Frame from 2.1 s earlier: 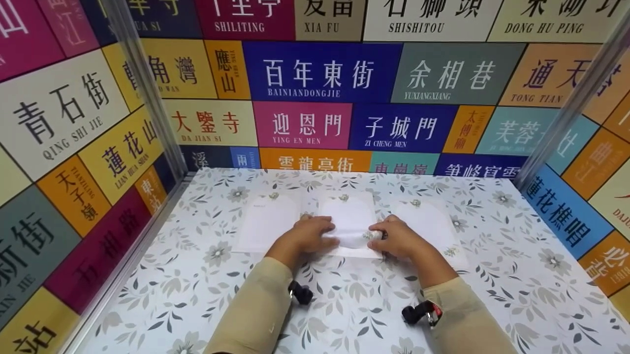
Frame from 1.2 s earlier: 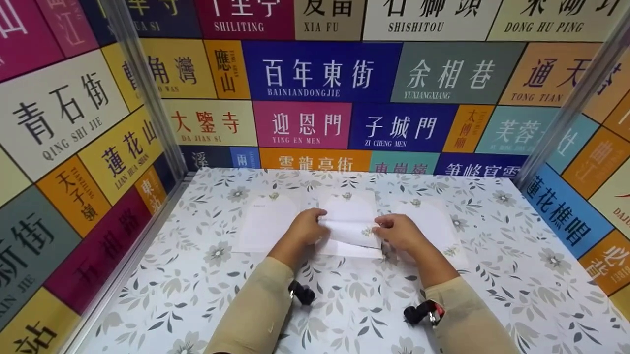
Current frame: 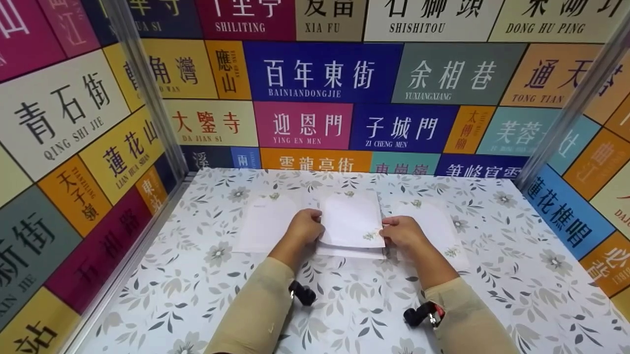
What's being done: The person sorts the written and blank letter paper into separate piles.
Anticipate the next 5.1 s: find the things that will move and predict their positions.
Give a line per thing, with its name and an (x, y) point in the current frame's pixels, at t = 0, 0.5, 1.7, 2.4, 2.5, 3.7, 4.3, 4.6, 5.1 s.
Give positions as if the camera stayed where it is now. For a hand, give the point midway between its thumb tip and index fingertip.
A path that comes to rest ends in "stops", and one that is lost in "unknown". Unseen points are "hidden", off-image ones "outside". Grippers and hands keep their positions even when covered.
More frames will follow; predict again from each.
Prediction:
white floral letter sheet: (351, 218) (354, 218) (411, 212) (423, 227) (424, 228) (430, 226) stops
left hand: (327, 218) (330, 214) (386, 216) (401, 228) (401, 227) (366, 209) (329, 203) (329, 203) (341, 222)
right hand: (386, 223) (390, 219) (450, 223) (465, 233) (466, 234) (424, 211) (389, 207) (383, 208) (373, 231)

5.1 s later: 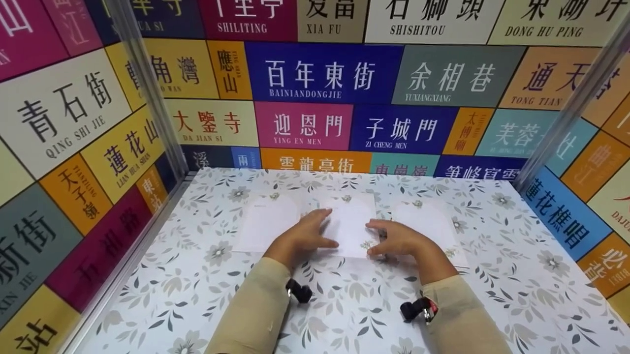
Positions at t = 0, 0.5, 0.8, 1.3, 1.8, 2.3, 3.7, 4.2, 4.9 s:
white floral letter sheet with writing: (348, 224) (348, 224) (348, 224) (351, 226) (352, 224) (352, 222) (352, 215) (337, 208) (293, 211)

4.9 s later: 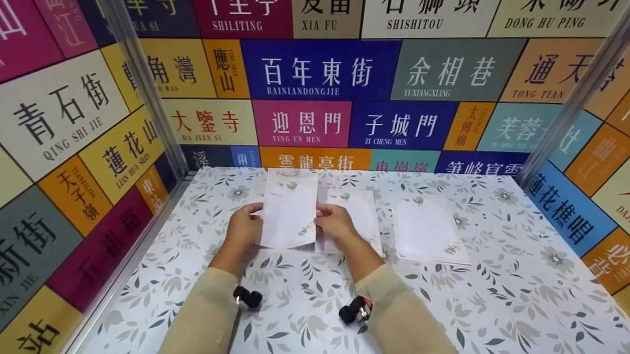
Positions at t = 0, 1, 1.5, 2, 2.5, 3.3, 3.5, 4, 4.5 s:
white floral letter sheet with writing: (289, 209) (273, 220) stops
white floral letter sheet with writing: (356, 218) (356, 218) (356, 218) (356, 218) (356, 218) (356, 218) (356, 218) (356, 218) (340, 220)
left hand: (268, 207) (250, 214) (271, 203) (309, 200) (328, 200) (345, 226) (345, 232) stops
right hand: (322, 210) (310, 216) (323, 209) (362, 207) (378, 207) (372, 227) (372, 233) stops

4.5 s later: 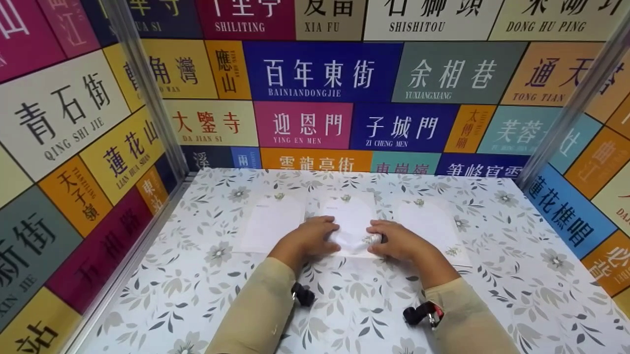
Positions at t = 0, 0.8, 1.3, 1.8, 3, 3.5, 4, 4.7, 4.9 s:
white floral letter sheet with writing: (350, 222) (351, 222) (351, 222) (352, 221) (319, 208) (290, 209) (277, 216) (275, 221) (275, 221)
left hand: (346, 233) (345, 233) (333, 214) (327, 213) (294, 203) (265, 205) (254, 212) (257, 206) (271, 202)
right hand: (373, 234) (375, 232) (384, 218) (386, 222) (353, 210) (323, 211) (310, 217) (316, 216) (327, 211)

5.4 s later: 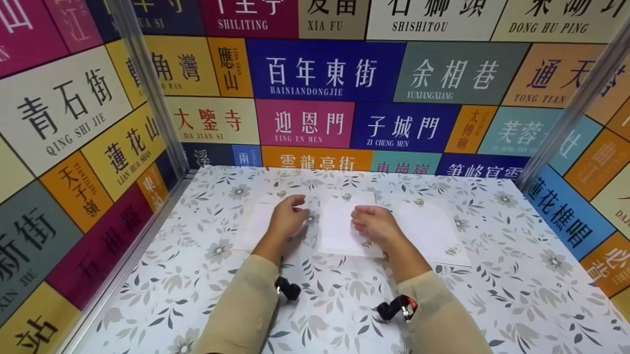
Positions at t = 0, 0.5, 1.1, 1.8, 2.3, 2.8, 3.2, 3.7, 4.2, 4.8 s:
white floral letter sheet: (344, 223) (344, 223) (344, 223) (344, 223) (353, 223) (354, 223) (355, 221) (352, 222) (353, 220) (384, 213)
left hand: (313, 199) (336, 201) (347, 226) (346, 232) (346, 231) (345, 230) (340, 221) (328, 214) (329, 212) (358, 210)
right hand: (360, 206) (383, 206) (372, 228) (373, 233) (372, 233) (373, 233) (377, 221) (385, 221) (386, 219) (418, 215)

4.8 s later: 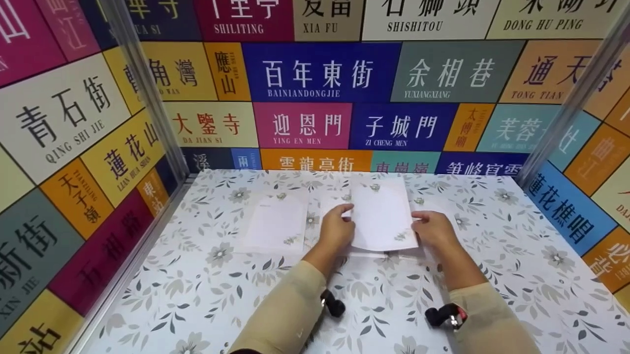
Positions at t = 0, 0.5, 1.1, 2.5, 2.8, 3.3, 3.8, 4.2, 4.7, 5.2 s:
white floral letter sheet: (382, 213) (420, 222) (429, 229) (435, 224) stops
white floral letter sheet: (335, 202) (335, 202) (335, 202) (335, 202) (335, 202) (335, 202) (335, 202) (335, 202) (352, 223) (353, 221)
left hand: (358, 210) (395, 219) (407, 224) (370, 205) (349, 202) (333, 200) (343, 226) (344, 234) (346, 234) (342, 228)
right hand: (419, 214) (457, 220) (469, 229) (404, 207) (388, 205) (377, 205) (373, 230) stops

